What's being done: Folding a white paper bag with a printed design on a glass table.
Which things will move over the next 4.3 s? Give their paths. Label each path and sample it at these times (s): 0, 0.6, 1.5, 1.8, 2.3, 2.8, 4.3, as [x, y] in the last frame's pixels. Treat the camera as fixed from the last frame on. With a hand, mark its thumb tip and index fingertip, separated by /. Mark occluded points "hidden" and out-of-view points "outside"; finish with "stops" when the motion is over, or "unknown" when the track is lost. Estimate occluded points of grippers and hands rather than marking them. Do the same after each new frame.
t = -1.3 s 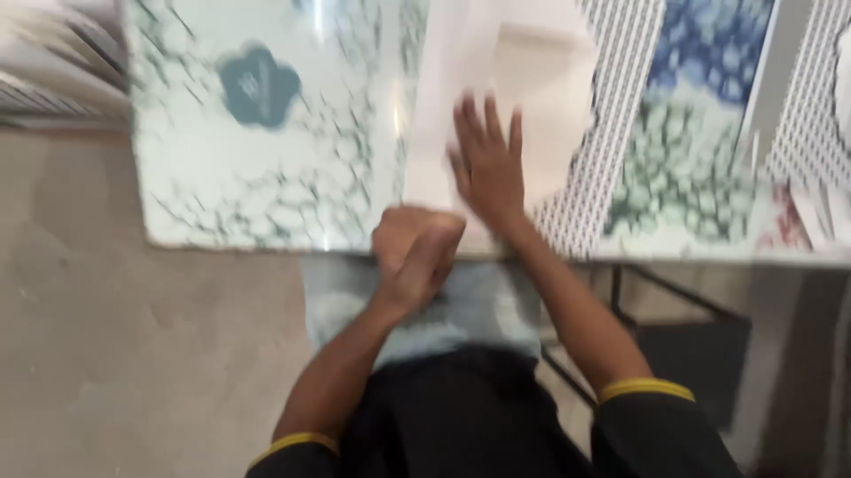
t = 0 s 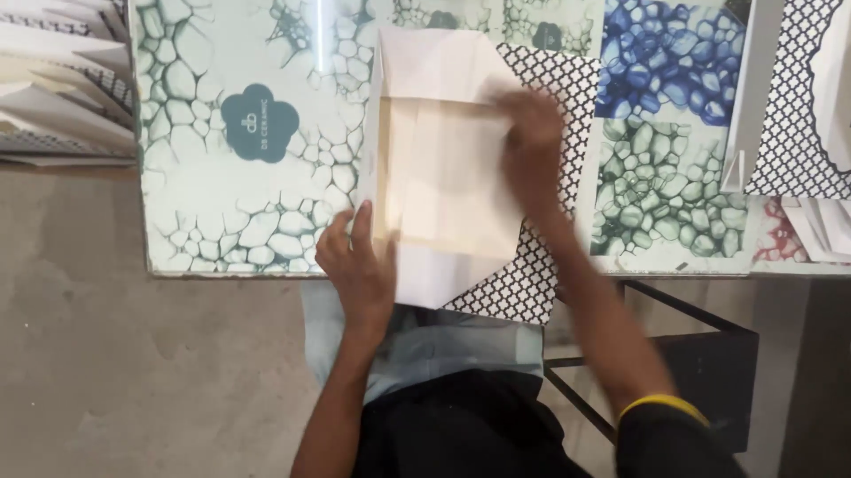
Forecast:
white paper bag with black lattice print: [476, 175] [434, 167] [440, 168] [441, 153] [446, 156] [445, 145] [438, 149]
left hand: [396, 237]/[361, 207] [451, 291]/[409, 254] [394, 254]/[385, 211] [398, 234]/[387, 187] [468, 240]/[463, 259] [482, 273]/[461, 301] [483, 271]/[463, 290]
right hand: [512, 127]/[484, 103] [509, 79]/[478, 58] [451, 70]/[459, 30] [382, 171]/[393, 106] [383, 181]/[387, 106] [383, 190]/[390, 115] [389, 172]/[404, 93]

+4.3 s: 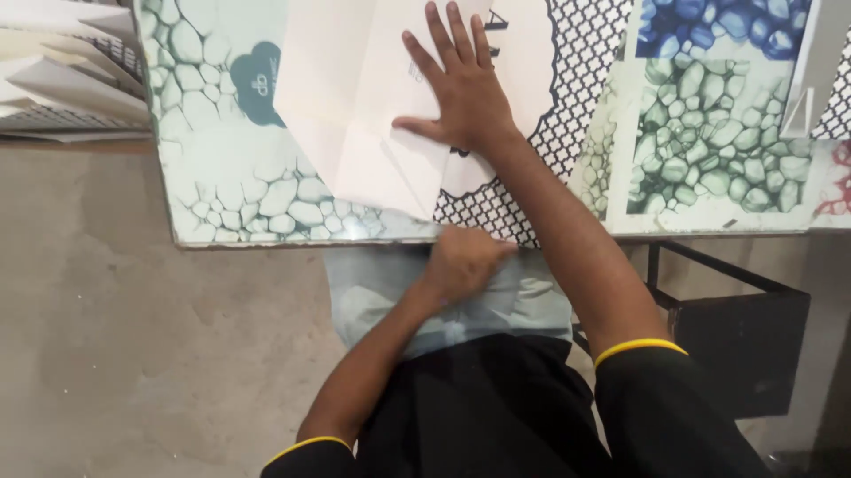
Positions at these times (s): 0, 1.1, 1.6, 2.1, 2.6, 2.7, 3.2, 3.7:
white paper bag with black lattice print: [449, 90] [463, 82] [451, 85] [448, 95] [456, 87] [453, 93] [454, 94] [506, 102]
left hand: [500, 229]/[478, 249] [413, 182]/[404, 134] [405, 129]/[397, 174] [372, 177]/[382, 225] [367, 131]/[377, 176] [376, 145]/[388, 200] [336, 123]/[325, 138] [413, 197]/[360, 144]
right hand: [397, 121]/[410, 26] [434, 205]/[454, 173] [424, 192]/[430, 164] [438, 186]/[437, 154] [426, 189]/[414, 149] [429, 191]/[419, 150] [473, 177]/[467, 172] [494, 228]/[471, 216]

